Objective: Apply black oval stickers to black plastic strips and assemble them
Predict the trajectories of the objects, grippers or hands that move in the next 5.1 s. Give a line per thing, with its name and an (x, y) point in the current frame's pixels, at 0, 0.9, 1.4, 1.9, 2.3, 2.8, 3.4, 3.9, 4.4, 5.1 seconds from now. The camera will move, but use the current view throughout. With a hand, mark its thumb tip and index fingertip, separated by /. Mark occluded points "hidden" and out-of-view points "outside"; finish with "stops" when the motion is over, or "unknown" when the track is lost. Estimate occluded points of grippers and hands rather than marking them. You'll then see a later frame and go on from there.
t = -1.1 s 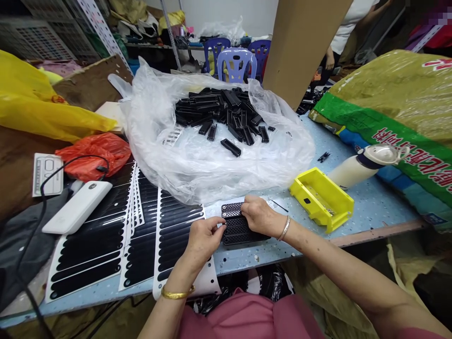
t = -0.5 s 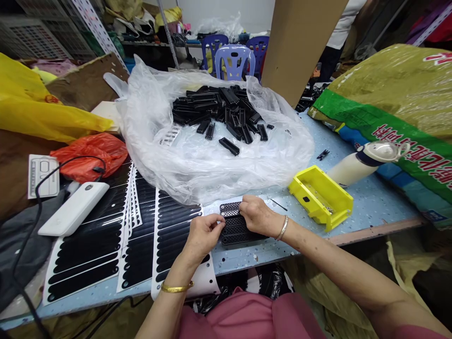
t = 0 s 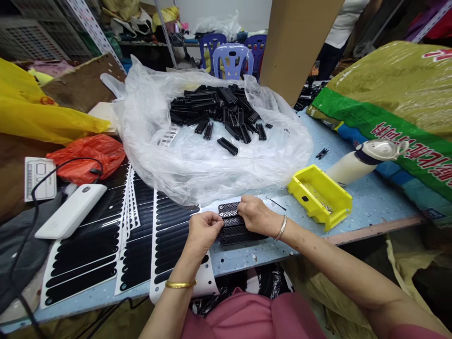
left hand: (224, 221)/(224, 224) (228, 219)/(220, 224) (228, 223)/(220, 224) (228, 222)/(221, 226) (220, 225)/(216, 229) (224, 233)/(226, 229) (234, 231)/(237, 232) (219, 228)/(216, 239) (222, 228)/(220, 238) (231, 231)/(231, 233)
right hand: (242, 211)/(243, 216) (243, 211)/(242, 216) (242, 211)/(242, 217) (242, 211)/(242, 217) (245, 213)/(245, 220) (246, 227)/(245, 229) (254, 227)/(253, 231) (263, 226)/(267, 227) stops

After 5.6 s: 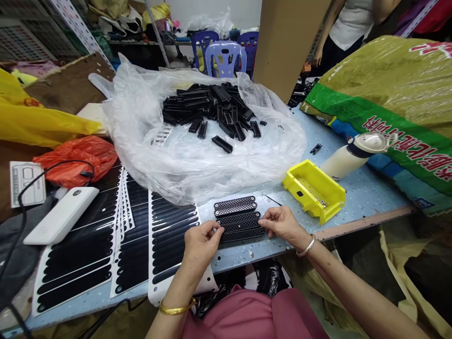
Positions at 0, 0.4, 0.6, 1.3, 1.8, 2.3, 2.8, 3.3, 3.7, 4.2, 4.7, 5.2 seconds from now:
left hand: (221, 227)/(222, 231) (221, 226)/(215, 236) (221, 227)/(217, 236) (224, 243)/(216, 243) (225, 241)/(221, 242) stops
right hand: (256, 222)/(264, 225) (256, 222)/(264, 226) (256, 222)/(264, 226) (248, 224)/(247, 227) (267, 223)/(267, 229) (257, 232)/(257, 236) (258, 230)/(261, 233) (259, 228)/(265, 228) (286, 210)/(287, 209) (298, 185)/(302, 188) (310, 186)/(310, 192) (235, 235)/(239, 243)

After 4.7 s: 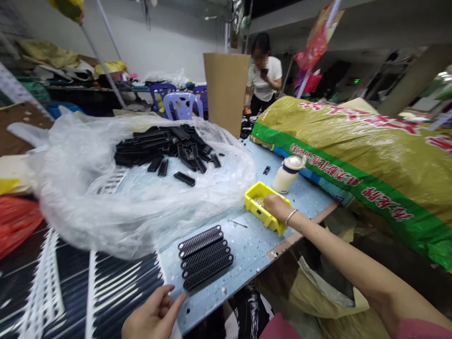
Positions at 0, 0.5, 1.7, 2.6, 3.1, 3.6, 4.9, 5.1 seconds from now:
left hand: (186, 289)/(178, 287) (185, 294)/(190, 283) (189, 284)/(194, 282) (196, 275)/(190, 292) (193, 276)/(187, 292) (193, 284)/(193, 272) (180, 272)/(190, 261) (178, 270)/(183, 254)
right hand: (269, 203)/(270, 208) (208, 273)/(213, 281) (281, 206)/(278, 205) (232, 255)/(234, 256) (235, 251)/(235, 257) (238, 258)/(229, 254) (237, 239)/(225, 238) (236, 234)/(225, 231)

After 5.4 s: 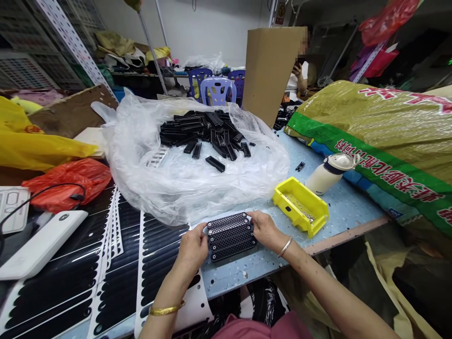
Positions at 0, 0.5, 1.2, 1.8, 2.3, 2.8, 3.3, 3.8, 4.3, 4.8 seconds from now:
black oval sticker: hidden hidden outside outside outside outside (208, 325) (233, 273) (234, 272) (251, 268)
white sheet of black stickers: (165, 264) (165, 264) (171, 267) (168, 299) (163, 303) (162, 294) (160, 286) (166, 275) stops
thin black stick: (263, 216) (261, 215) (271, 212) stops
left hand: (202, 235)/(209, 225) (193, 240)/(193, 229) outside outside outside outside outside (221, 271)/(220, 281) (224, 270)/(224, 280) (219, 274)/(209, 262)
right hand: (254, 222)/(244, 222) (268, 215)/(268, 218) (227, 302)/(224, 309) (198, 332)/outside outside outside (263, 280)/(254, 276) (271, 283)/(257, 264) (243, 274)/(239, 275) (264, 272)/(259, 275)

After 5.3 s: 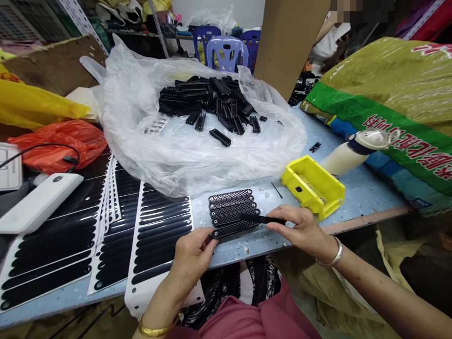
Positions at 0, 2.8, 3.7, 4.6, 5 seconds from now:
black oval sticker: (262, 219) (246, 227) (231, 236) stops
black mesh plastic strip: (236, 229) (233, 237) (232, 243) stops
left hand: (215, 238)/(220, 232) (205, 237)/(198, 230) (214, 245)/(218, 234) stops
right hand: (269, 223)/(266, 220) (265, 230)/(260, 227) (246, 238)/(240, 237) (243, 238)/(242, 240) (243, 238)/(243, 240)

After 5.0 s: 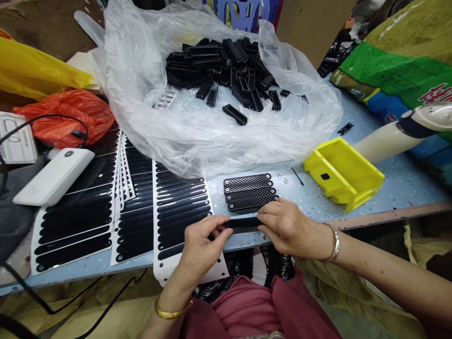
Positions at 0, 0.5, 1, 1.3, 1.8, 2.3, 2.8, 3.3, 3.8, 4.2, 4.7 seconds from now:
black oval sticker: (246, 222) (245, 222) (245, 221) (247, 221) (247, 220) (247, 221) (248, 220) (248, 219) (251, 219) (256, 218) (257, 219)
black mesh plastic strip: (246, 228) (245, 227) (245, 226) (246, 225) (247, 225) (247, 225) (248, 225) (248, 224) (251, 223) (256, 223) (257, 223)
left hand: (230, 228)/(232, 220) (229, 228)/(233, 220) (229, 222)/(234, 220) (233, 220)/(233, 224) (232, 219)/(233, 224) (233, 220)/(233, 223) (233, 219)/(232, 223) (234, 219)/(233, 223) (235, 219)/(232, 223) (233, 219)/(231, 219) (253, 221)/(242, 220)
right hand: (261, 224)/(260, 226) (261, 223)/(263, 228) (261, 222)/(262, 226) (260, 224)/(258, 223) (264, 225)/(257, 218) (263, 226)/(257, 218) (263, 224)/(258, 217) (264, 225)/(258, 217) (266, 225)/(262, 212) (282, 228)/(288, 213) (281, 206)/(283, 224)

